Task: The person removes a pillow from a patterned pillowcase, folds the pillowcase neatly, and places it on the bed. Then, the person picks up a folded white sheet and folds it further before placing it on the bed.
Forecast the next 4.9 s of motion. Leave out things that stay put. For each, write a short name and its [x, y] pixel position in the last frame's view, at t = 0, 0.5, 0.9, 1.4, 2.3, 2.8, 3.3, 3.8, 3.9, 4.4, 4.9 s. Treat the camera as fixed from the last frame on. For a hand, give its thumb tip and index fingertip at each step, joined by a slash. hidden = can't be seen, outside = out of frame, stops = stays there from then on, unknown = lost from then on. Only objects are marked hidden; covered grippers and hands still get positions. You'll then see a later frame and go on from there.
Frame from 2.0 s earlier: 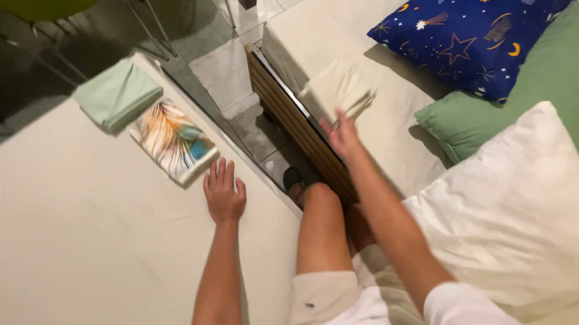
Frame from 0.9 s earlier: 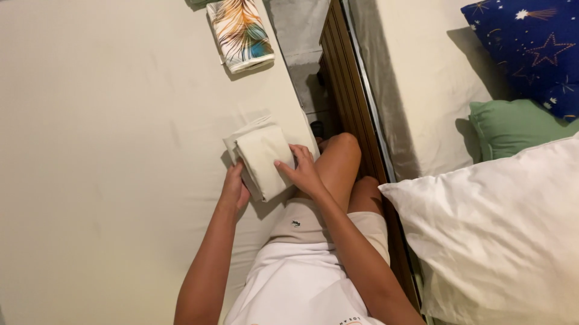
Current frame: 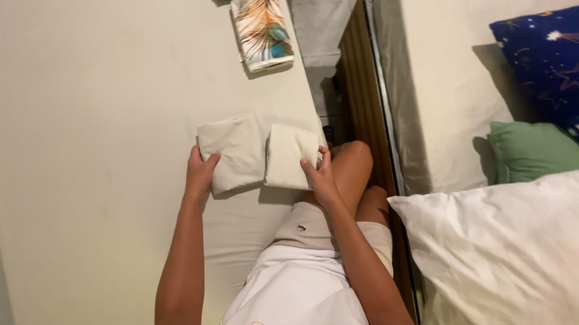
cream folded cloth with seam: [292, 157] [288, 161] [287, 162] [287, 154] [267, 160] [275, 163] [305, 199] [300, 201] [298, 198] [302, 197] [307, 192]
left hand: [220, 155]/[208, 144] [263, 165]/[256, 149] [301, 184]/[267, 151] [286, 171]/[287, 160] [223, 159]/[203, 139] [208, 175]/[213, 184] [221, 207]/[195, 184] [218, 210]/[232, 183] [216, 210]/[229, 184] [222, 203]/[226, 187] [219, 166]/[217, 166]
right hand: [305, 160]/[317, 148] [298, 171]/[319, 138] [318, 161]/[312, 148] [296, 186]/[310, 143] [327, 160]/[319, 155] [339, 175]/[344, 165] [385, 230]/[413, 204] [376, 243]/[388, 203] [379, 235]/[385, 208] [393, 221]/[390, 213] [414, 185]/[412, 185]

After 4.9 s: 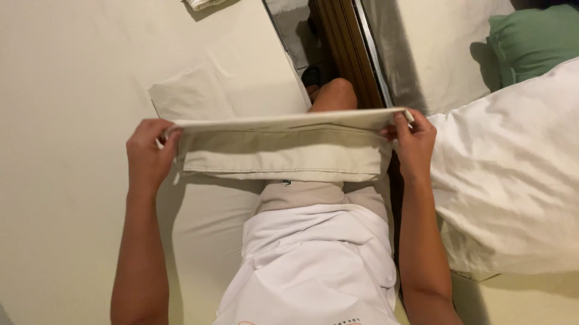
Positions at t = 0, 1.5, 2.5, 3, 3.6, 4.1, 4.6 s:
cream folded cloth with seam: [285, 144] [277, 132] [277, 130] [275, 144] [275, 142] [272, 132] [272, 132]
left hand: [181, 130]/[178, 130] [190, 168]/[191, 150] [194, 151]/[184, 141] [178, 208]/[183, 202] [168, 206]/[165, 198] [188, 151]/[179, 147] [186, 186]/[177, 156]
right hand: [397, 114]/[394, 115] [377, 157]/[374, 156] [380, 154]/[390, 135] [384, 173]/[388, 160] [389, 183]/[401, 183] [374, 150]/[372, 150] [377, 165]/[386, 160]

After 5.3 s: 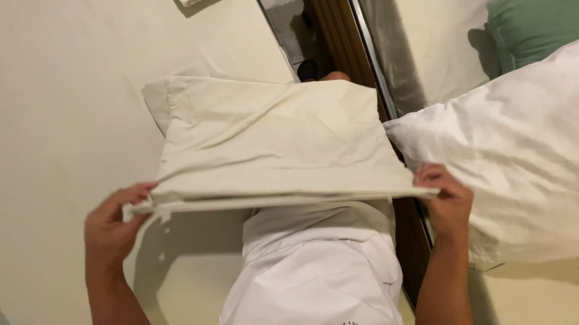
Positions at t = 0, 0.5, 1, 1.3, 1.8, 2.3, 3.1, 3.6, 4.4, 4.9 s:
cream folded cloth with seam: [276, 143] [292, 67] [280, 157] [277, 147] [274, 137] [272, 135] [265, 136] [266, 138] [268, 135] [279, 133]
left hand: [154, 212]/[145, 204] [9, 70]/[9, 77] [164, 225]/[154, 217] [159, 133]/[151, 129] [165, 114]/[163, 110] [173, 116]/[172, 116] [171, 142]/[152, 141] [172, 169]/[182, 178] [243, 140]/[219, 119] [293, 153]/[276, 118]
right hand: [412, 192]/[418, 189] outside [427, 179]/[424, 178] [393, 107]/[386, 106] [381, 98]/[372, 103] [368, 88]/[365, 100] [359, 99]/[358, 113] [366, 132]/[359, 138] [359, 130]/[341, 139] [373, 129]/[368, 122]

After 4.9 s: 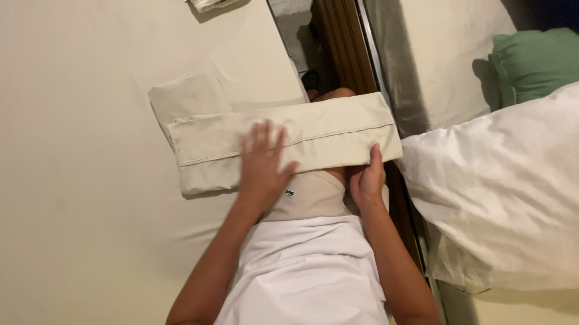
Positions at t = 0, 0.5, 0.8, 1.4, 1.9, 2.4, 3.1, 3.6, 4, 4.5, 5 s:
cream folded cloth with seam: [285, 143] [283, 145] [251, 149] [254, 144] [270, 155] [270, 154] [270, 154] [274, 157] stops
left hand: [299, 164]/[283, 129] [320, 171]/[312, 137] [260, 145]/[265, 138] [264, 147]/[253, 125] [280, 163]/[275, 143] [275, 130]/[264, 119] [350, 186]/[338, 143] [344, 188]/[349, 155] [351, 187]/[356, 164] [344, 192]/[343, 170] [337, 180]/[341, 146]
right hand: [379, 144]/[373, 136] [344, 136]/[339, 154] [289, 189]/[265, 148] [308, 159]/[310, 125] [340, 179]/[326, 152] [346, 127]/[339, 111] [322, 104]/[320, 114] [332, 97]/[326, 101] [342, 94]/[336, 98] [303, 137]/[300, 117] [361, 149]/[362, 107]

